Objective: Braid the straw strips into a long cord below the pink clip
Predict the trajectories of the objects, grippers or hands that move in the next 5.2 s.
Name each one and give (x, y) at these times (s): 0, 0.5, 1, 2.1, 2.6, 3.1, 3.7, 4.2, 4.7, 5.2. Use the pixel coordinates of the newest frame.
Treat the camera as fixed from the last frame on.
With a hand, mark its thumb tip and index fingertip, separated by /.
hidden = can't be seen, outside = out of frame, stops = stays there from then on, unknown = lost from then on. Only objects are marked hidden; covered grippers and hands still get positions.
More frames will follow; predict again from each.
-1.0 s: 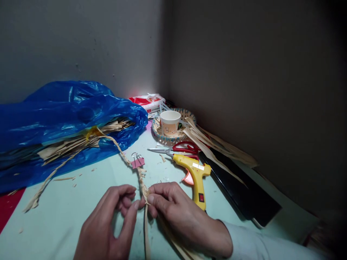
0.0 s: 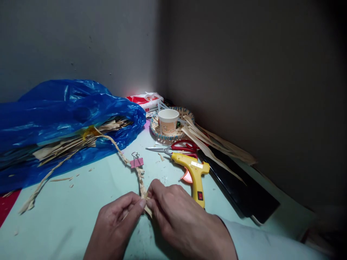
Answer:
braided straw cord: (140, 177) (141, 178) (139, 176) (136, 183) (137, 190) (137, 191) (138, 187) (139, 186) (139, 186) (137, 187)
left hand: (148, 199)/(146, 216) (147, 202)/(145, 219) (146, 203)/(148, 207) (143, 209)/(144, 232) (143, 222)/(145, 249) (143, 211)/(141, 224) (151, 208)/(143, 209) (150, 211)/(141, 229) (148, 218)/(144, 230) unknown
right hand: (154, 204)/(154, 208) (151, 224)/(145, 226) unknown

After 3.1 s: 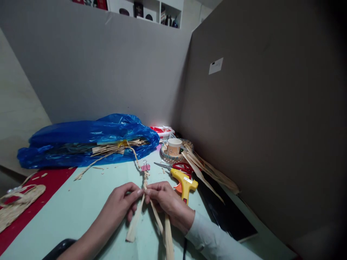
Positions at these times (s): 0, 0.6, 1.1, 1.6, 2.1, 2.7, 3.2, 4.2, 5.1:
left hand: (146, 188)/(142, 199) (150, 191)/(144, 195) (149, 195)/(141, 205) (146, 199)/(142, 206) unknown
right hand: (145, 192)/(149, 202) (151, 196)/(149, 207) (150, 203)/(148, 207) (151, 212)/(146, 210) (138, 216)/(138, 208) (146, 196)/(153, 205) (149, 197)/(151, 208) (150, 199)/(147, 213) (155, 196)/(156, 204)

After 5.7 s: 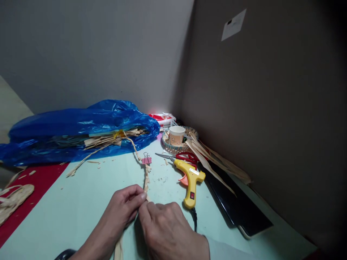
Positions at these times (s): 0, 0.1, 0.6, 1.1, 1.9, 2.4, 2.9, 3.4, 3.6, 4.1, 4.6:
left hand: (151, 194)/(143, 203) (152, 194)/(143, 204) (151, 198)/(146, 210) (144, 193)/(141, 207) (143, 228)/(158, 213) (152, 192)/(148, 194) (147, 192)/(144, 191) (150, 195)/(148, 209) (151, 199)/(145, 213) (150, 194)/(145, 211) (149, 199)/(142, 212)
right hand: (147, 221)/(141, 211) (146, 211)/(145, 212) (150, 194)/(151, 203) (150, 197)/(151, 203) (147, 199)/(148, 203) (149, 196)/(147, 200) (151, 197)/(151, 202) (150, 197)/(149, 202) (152, 197)/(149, 200) (153, 201)/(151, 207) (148, 212)/(147, 216)

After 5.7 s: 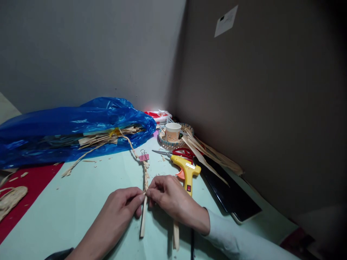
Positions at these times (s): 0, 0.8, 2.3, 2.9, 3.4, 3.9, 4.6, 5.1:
left hand: (148, 194)/(139, 212) (146, 195)/(143, 211) (148, 193)/(142, 198) (149, 197)/(144, 198) (139, 203)/(140, 210) (144, 206)/(146, 218) (149, 191)/(142, 203) (147, 193)/(144, 202)
right hand: (150, 192)/(149, 201) (149, 194)/(145, 200) (142, 221)/(139, 221) (145, 195)/(149, 204) (148, 195)/(147, 209) (146, 200)/(144, 208) (146, 201)/(143, 191) (142, 207)/(141, 191)

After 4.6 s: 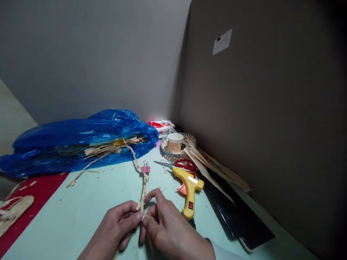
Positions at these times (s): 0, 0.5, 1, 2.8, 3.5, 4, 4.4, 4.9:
braided straw cord: (145, 179) (145, 179) (142, 177) (132, 152) (152, 151) (150, 152) (146, 153) (147, 152)
left hand: (148, 207)/(142, 220) (147, 209)/(143, 219) (141, 209)/(132, 219) (114, 166)/(112, 171) (137, 168)/(136, 170) (134, 170)/(132, 174) (128, 170)/(127, 173) (134, 171)/(135, 173)
right hand: (145, 219)/(143, 207) (141, 225)/(141, 206) (142, 166)/(142, 164) (145, 163)/(144, 164) (145, 164)/(150, 157) stops

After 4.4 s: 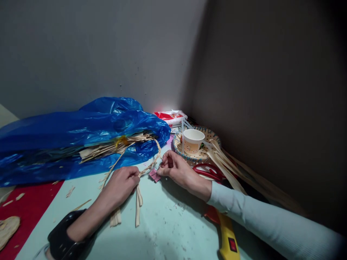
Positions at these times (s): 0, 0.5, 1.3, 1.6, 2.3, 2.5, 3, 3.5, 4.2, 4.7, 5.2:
braided straw cord: (157, 157) (158, 155) (158, 156) (156, 156) (160, 157) (158, 157) (154, 159) (158, 162) (159, 161) (163, 166) (160, 165)
pink binder clip: (155, 176) (156, 176) (156, 175) (155, 176) (156, 176) (156, 175) (155, 175) (158, 180) (158, 178) (161, 184) (162, 180)
left hand: (136, 179)/(135, 185) (143, 182)/(145, 186) (144, 182)/(146, 186) (144, 182)/(146, 187) (141, 181)/(142, 189) (144, 179)/(146, 185) (147, 180)/(147, 188) (150, 186)/(147, 195) (153, 182)/(154, 183) (155, 185)/(155, 186) (152, 184)/(152, 185)
right hand: (158, 173)/(164, 163) (158, 173)/(165, 164) (155, 178)/(161, 175) (155, 178)/(159, 175) (155, 176)/(163, 175) (155, 176)/(162, 174) (157, 177)/(161, 174) (156, 183)/(160, 177) (155, 185)/(164, 177) (161, 188)/(163, 189) (164, 181)/(169, 189)

